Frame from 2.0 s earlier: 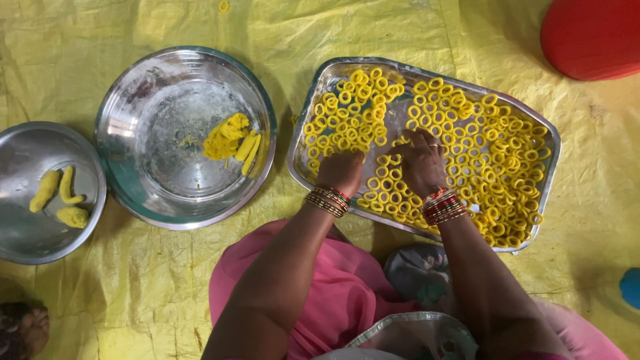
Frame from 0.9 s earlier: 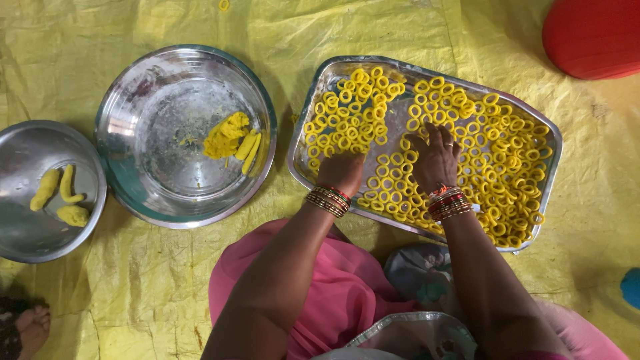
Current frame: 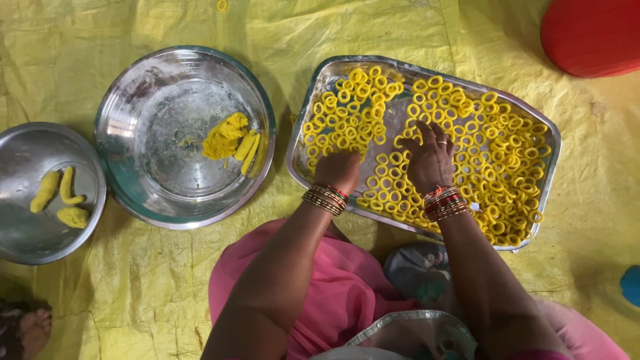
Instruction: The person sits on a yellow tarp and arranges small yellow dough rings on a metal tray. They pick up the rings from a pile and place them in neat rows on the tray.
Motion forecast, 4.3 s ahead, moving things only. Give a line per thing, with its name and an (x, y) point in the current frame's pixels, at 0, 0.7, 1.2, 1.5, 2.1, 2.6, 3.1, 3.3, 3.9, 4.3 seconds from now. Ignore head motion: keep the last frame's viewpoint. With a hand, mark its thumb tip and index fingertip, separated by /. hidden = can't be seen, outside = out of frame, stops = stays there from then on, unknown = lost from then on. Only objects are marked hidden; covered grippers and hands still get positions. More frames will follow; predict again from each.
yellow dough ring: hidden hidden hidden (357, 160) (364, 164) (365, 162) (381, 170) (381, 170) hidden hidden
left hand: (352, 162)/(354, 160) (350, 158)/(353, 154) (343, 153)/(344, 151) (341, 159)/(342, 160) (347, 161)/(350, 161) (352, 168)/(357, 164) (354, 178)/(355, 178) stops
right hand: (417, 152)/(401, 146) (366, 165)/(369, 155) (359, 186)/(358, 183) (365, 187)/(357, 187) (377, 170)/(370, 158) (377, 163)/(377, 158) (386, 157)/(386, 153) (383, 159)/(383, 156) (375, 166)/(369, 162) (382, 169)/(371, 166)

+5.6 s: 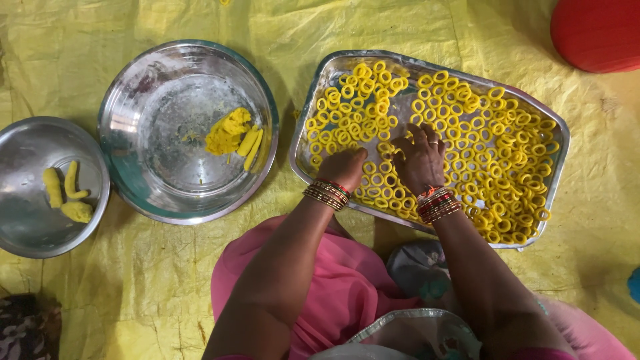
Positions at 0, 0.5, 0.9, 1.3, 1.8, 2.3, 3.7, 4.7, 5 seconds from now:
right hand: (396, 156)/(396, 144) (402, 155)/(391, 149) (420, 146)/(411, 137) (417, 147)/(406, 140) (407, 145)/(407, 142) (422, 149)/(411, 144) (417, 151)/(401, 140) (397, 156)/(394, 151) (395, 153)/(393, 146)

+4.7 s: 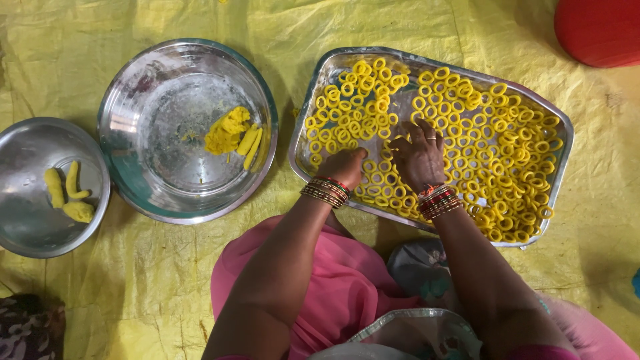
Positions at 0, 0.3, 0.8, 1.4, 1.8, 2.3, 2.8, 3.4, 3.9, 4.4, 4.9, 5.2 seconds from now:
left hand: (358, 173)/(362, 156) (354, 161)/(358, 147) (358, 172)/(364, 153) (358, 173)/(364, 155) (358, 173)/(363, 155) (358, 173)/(363, 156) (356, 173)/(363, 153) (330, 152)/(331, 155) (333, 157)/(333, 162) (334, 160)/(333, 165) (334, 168)/(333, 169) (332, 161)/(331, 165)
right hand: (396, 154)/(393, 148) (394, 150)/(392, 143) (395, 151)/(394, 144) (389, 157)/(385, 143) (399, 155)/(390, 149) (399, 156)/(390, 150) (386, 160)/(383, 150) (350, 186)/(346, 181) (357, 186)/(347, 181) (357, 186)/(349, 184) (353, 183)/(347, 176) (355, 186)/(348, 182)

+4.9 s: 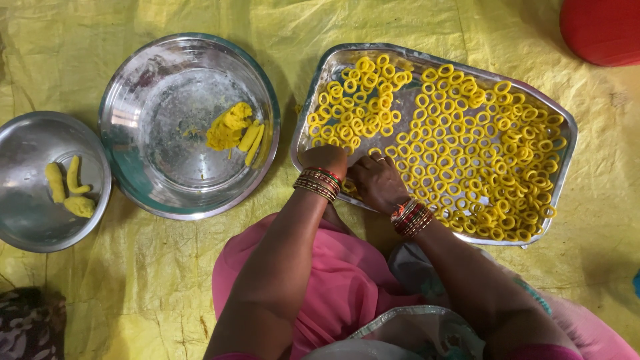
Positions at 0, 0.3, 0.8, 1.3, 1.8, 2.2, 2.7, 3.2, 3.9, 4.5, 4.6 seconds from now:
left hand: (336, 165)/(334, 166) (333, 158)/(332, 162) (338, 159)/(334, 163) (339, 163)/(335, 165) (321, 143)/(320, 147) (327, 143)/(325, 140) (327, 144)/(325, 140) (329, 155)/(331, 152) (345, 159)/(350, 158) stops
right hand: (354, 181)/(348, 173) (356, 183)/(349, 180) (360, 188)/(350, 186) (357, 185)/(348, 180) (355, 189)/(345, 184) (353, 188)/(343, 181) (350, 193)/(338, 178) (352, 187)/(339, 182) (365, 182)/(354, 181) (367, 177)/(358, 170) (367, 177)/(356, 171)

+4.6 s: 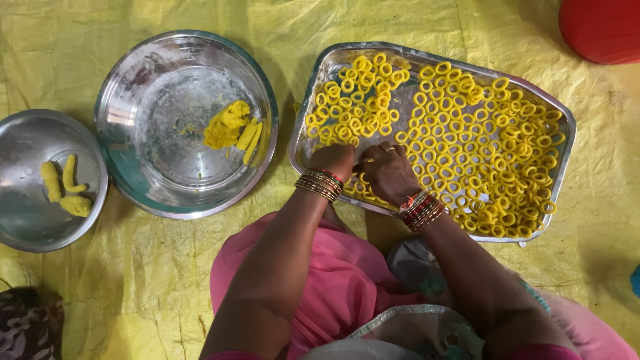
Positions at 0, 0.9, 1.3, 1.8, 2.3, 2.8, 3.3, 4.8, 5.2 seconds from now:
left hand: (348, 158)/(349, 156) (330, 153)/(330, 155) (345, 146)/(346, 147) (343, 147)/(342, 150) (326, 153)/(324, 155) (319, 144)/(318, 149) (317, 138)/(317, 144) (320, 138)/(320, 142) (341, 146)/(348, 139)
right hand: (366, 176)/(355, 171) (387, 155)/(374, 152) (382, 159)/(368, 153) (375, 167)/(361, 163) (380, 160)/(365, 161) (369, 168)/(351, 153) (341, 181)/(340, 154) (360, 169)/(346, 163) (377, 158)/(361, 147)

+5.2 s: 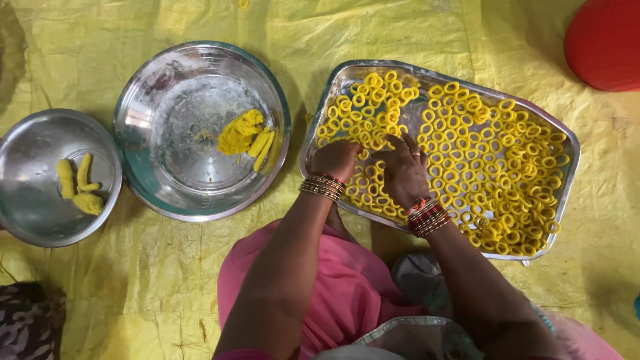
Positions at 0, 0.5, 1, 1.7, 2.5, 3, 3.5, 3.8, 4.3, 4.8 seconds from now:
yellow dough ring: hidden hidden hidden hidden hidden hidden (407, 102) (407, 102) (403, 113) (417, 116)
left hand: (352, 156)/(359, 150) (351, 158)/(354, 152) (355, 160)/(359, 157) (354, 160)/(357, 158) (355, 162)/(358, 161) (343, 144)/(340, 140) (334, 139)/(323, 129) stops
right hand: (387, 170)/(372, 158) (386, 171)/(371, 160) (389, 172)/(372, 155) (392, 170)/(376, 155) (390, 172)/(371, 162) (411, 159)/(412, 135) (384, 151)/(381, 112) (362, 147)/(355, 115) (416, 120)/(402, 99) (422, 126)/(419, 114)

